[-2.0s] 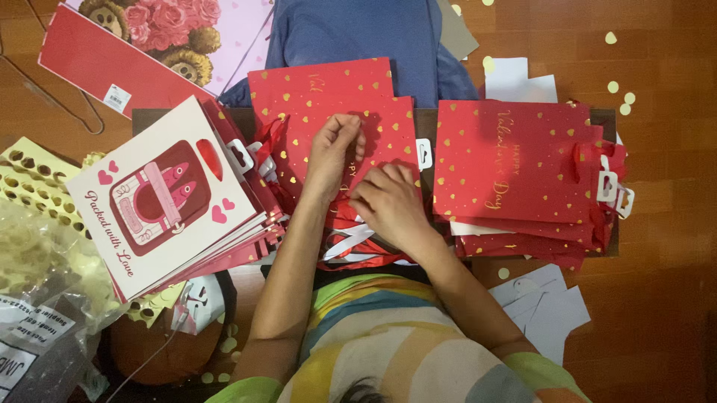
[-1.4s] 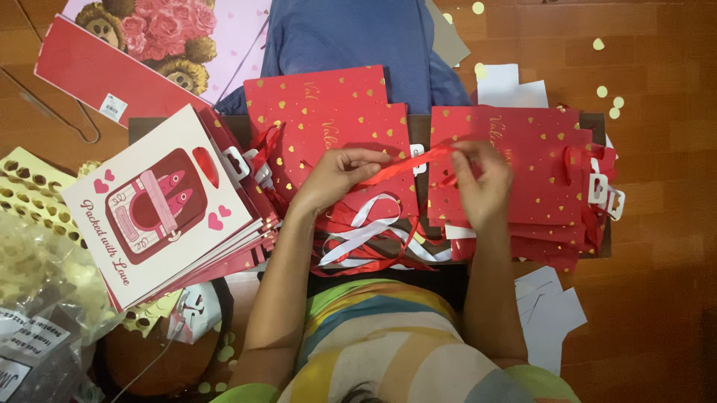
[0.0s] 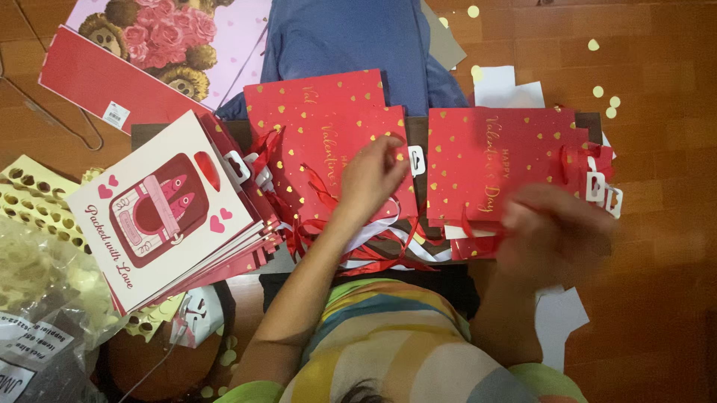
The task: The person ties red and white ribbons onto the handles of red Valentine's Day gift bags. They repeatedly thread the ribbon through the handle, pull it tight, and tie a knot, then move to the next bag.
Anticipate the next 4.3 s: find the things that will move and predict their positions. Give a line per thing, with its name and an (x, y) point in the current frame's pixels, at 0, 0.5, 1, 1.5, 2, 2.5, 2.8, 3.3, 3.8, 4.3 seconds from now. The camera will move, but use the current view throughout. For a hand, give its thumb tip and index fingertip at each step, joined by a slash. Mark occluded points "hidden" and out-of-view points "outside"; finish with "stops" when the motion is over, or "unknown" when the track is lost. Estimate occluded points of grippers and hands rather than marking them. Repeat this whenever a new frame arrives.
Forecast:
red ribbon handle: (415, 176) (434, 190) (432, 199) (436, 195) (416, 185) (410, 204) (387, 167) (368, 148) (365, 152) (366, 177)
left hand: (408, 164)/(397, 145) (414, 179)/(399, 143) (389, 174)/(387, 146) (410, 176)/(391, 143) (380, 175)/(386, 170) (390, 182)/(387, 180) (379, 163)/(381, 161) (329, 119)/(335, 121) (328, 108)/(333, 102) (375, 132)/(377, 131)
right hand: (526, 197)/(550, 183) (433, 162)/(431, 153) (426, 167)/(426, 164) (437, 161)/(440, 151) (399, 181)/(399, 173) (405, 178)/(405, 175) (406, 171)/(413, 175) (408, 176)/(417, 139) (403, 187)/(402, 179) (408, 184)/(421, 139)

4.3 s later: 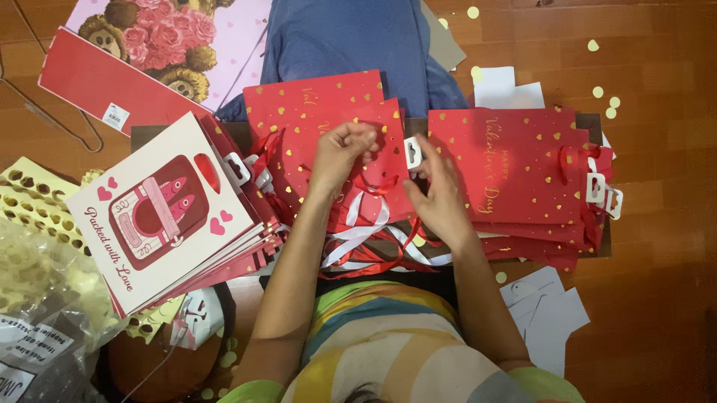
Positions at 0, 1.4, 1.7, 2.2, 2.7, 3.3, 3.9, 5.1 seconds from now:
red Valentine's gift bag with gold hearts: (345, 159) (341, 159) (340, 159) (339, 163) (345, 165) (347, 163) (344, 162) (500, 157)
red ribbon handle: (364, 179) (362, 181) (362, 181) (373, 168) (395, 154) (421, 140) (381, 170) (560, 158)
left hand: (372, 134)/(374, 132) (374, 141)/(376, 143) (370, 137)/(371, 134) (362, 125)/(374, 134) (380, 144)/(386, 145) (408, 179)/(390, 152) (401, 190)/(394, 140) (409, 167)/(387, 115)
right hand: (406, 185)/(419, 140) (401, 146)/(391, 132) (388, 146)/(383, 135) (411, 134)/(407, 132) (465, 124)/(457, 118) (479, 124)/(474, 119) (420, 167)/(403, 175) (414, 234)/(395, 221)

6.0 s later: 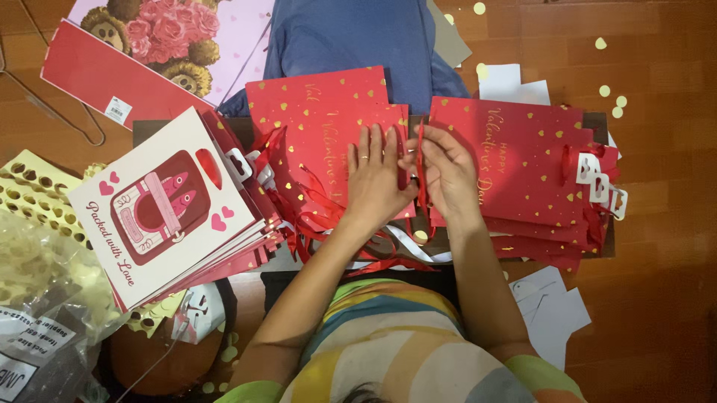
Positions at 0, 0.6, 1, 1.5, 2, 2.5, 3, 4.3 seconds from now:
red ribbon handle: (421, 166) (426, 175) (424, 179) (422, 178) (421, 180) (398, 164) (375, 149) (366, 182)
left hand: (413, 185)/(387, 126) (384, 182)/(388, 170) (383, 183)/(386, 177) (385, 181)/(386, 179) (388, 180)/(390, 174) (396, 181)/(390, 180) (342, 123)/(348, 123) (367, 126)/(373, 121)
right hand: (429, 142)/(418, 129) (406, 167)/(406, 161) (405, 179)/(409, 174) (404, 177)/(407, 174) (403, 177)/(406, 174) (404, 173)/(408, 178) (406, 174)/(407, 175) (399, 178)/(398, 170)

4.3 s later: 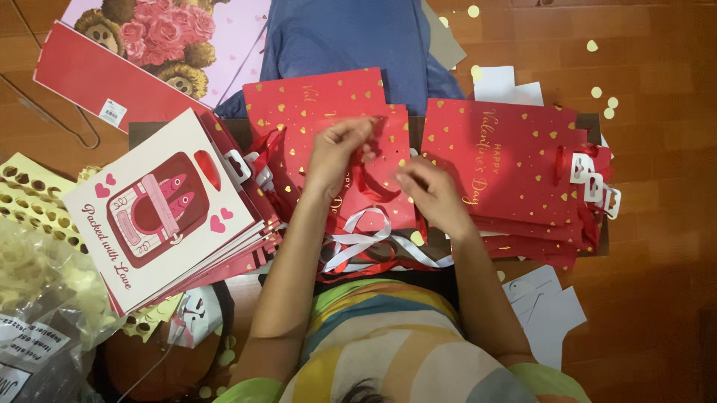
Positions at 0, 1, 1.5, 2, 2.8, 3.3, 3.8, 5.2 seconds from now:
red Valentine's gift bag with gold hearts: (347, 167) (343, 166) (347, 165) (348, 168) (357, 171) (353, 176) (374, 181) (493, 165)
red ribbon handle: (364, 182) (359, 183) (368, 169) (376, 164) (433, 142) (379, 174) (385, 175) (552, 159)
left hand: (366, 127)/(372, 122) (379, 140)/(364, 134) (367, 149)/(364, 138) (344, 122)/(374, 113) (420, 178)/(389, 154) (386, 175)/(376, 142) (389, 187)/(383, 154) (368, 156)/(369, 143)
right hand: (398, 178)/(396, 171) (397, 167)/(391, 148) (401, 151)/(396, 148) (407, 156)/(404, 150) (480, 128)/(473, 124) (407, 195)/(404, 202) (413, 199)/(408, 192) (344, 251)/(347, 220)

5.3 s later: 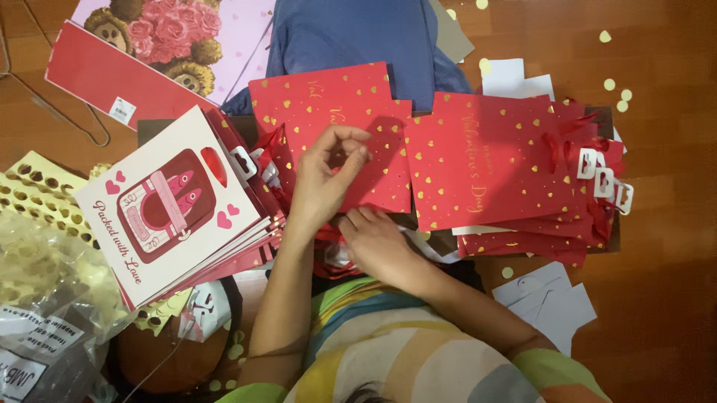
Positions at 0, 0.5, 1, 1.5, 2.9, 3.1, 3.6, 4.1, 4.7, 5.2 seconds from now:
red ribbon handle: hidden hidden hidden hidden (402, 180) (403, 178) (399, 180) (391, 160) (370, 138) (383, 165)
bunch of red and white ribbons: (342, 246) (399, 204) (413, 221) (395, 226) stops
left hand: (362, 151)/(365, 139) (363, 151)/(364, 141) (395, 224)/(404, 222) (416, 172)/(397, 139) (382, 160)/(387, 154) (382, 167)/(385, 157) (390, 171)/(386, 167) (379, 154)/(378, 152) (331, 104)/(333, 104) (363, 114)/(368, 114)
right hand: (346, 250)/(343, 226) (422, 185)/(434, 164) (398, 154)/(401, 146) (429, 155)/(430, 152) (403, 163)/(405, 163) (402, 168)/(402, 165) (409, 173)/(409, 162) (407, 166)/(411, 126) (409, 169)/(400, 170) (412, 168)/(417, 119)

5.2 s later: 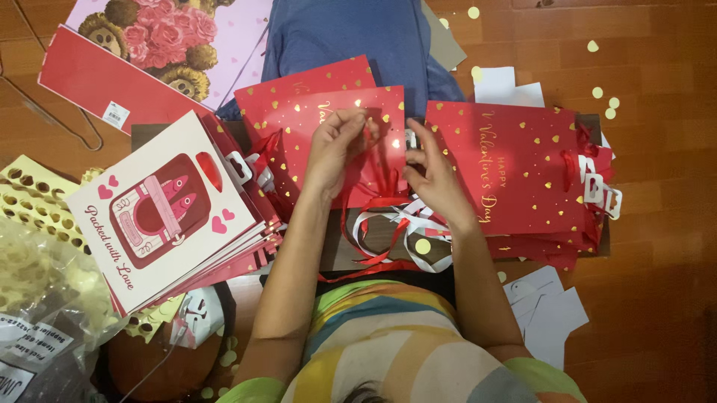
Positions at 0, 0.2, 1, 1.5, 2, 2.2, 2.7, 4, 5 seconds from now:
red ribbon handle: (378, 168) (370, 170) (374, 178) (370, 173) (373, 167) (375, 158) (376, 160) (433, 124) (377, 163)
left hand: (357, 118)/(362, 118) (369, 128)/(377, 124) (382, 138)/(373, 139) (388, 134)/(372, 115) (371, 117)/(382, 114) (360, 117)/(380, 123) (364, 119)/(383, 126) (413, 163)/(382, 140) (387, 167)/(384, 137)
right hand: (406, 170)/(410, 122) (406, 174)/(403, 130) (409, 177)/(394, 134) (398, 145)/(391, 135) (400, 139)/(397, 132) (430, 122)/(427, 120) (404, 138)/(399, 137) (474, 121)/(470, 114) (407, 154)/(397, 151)

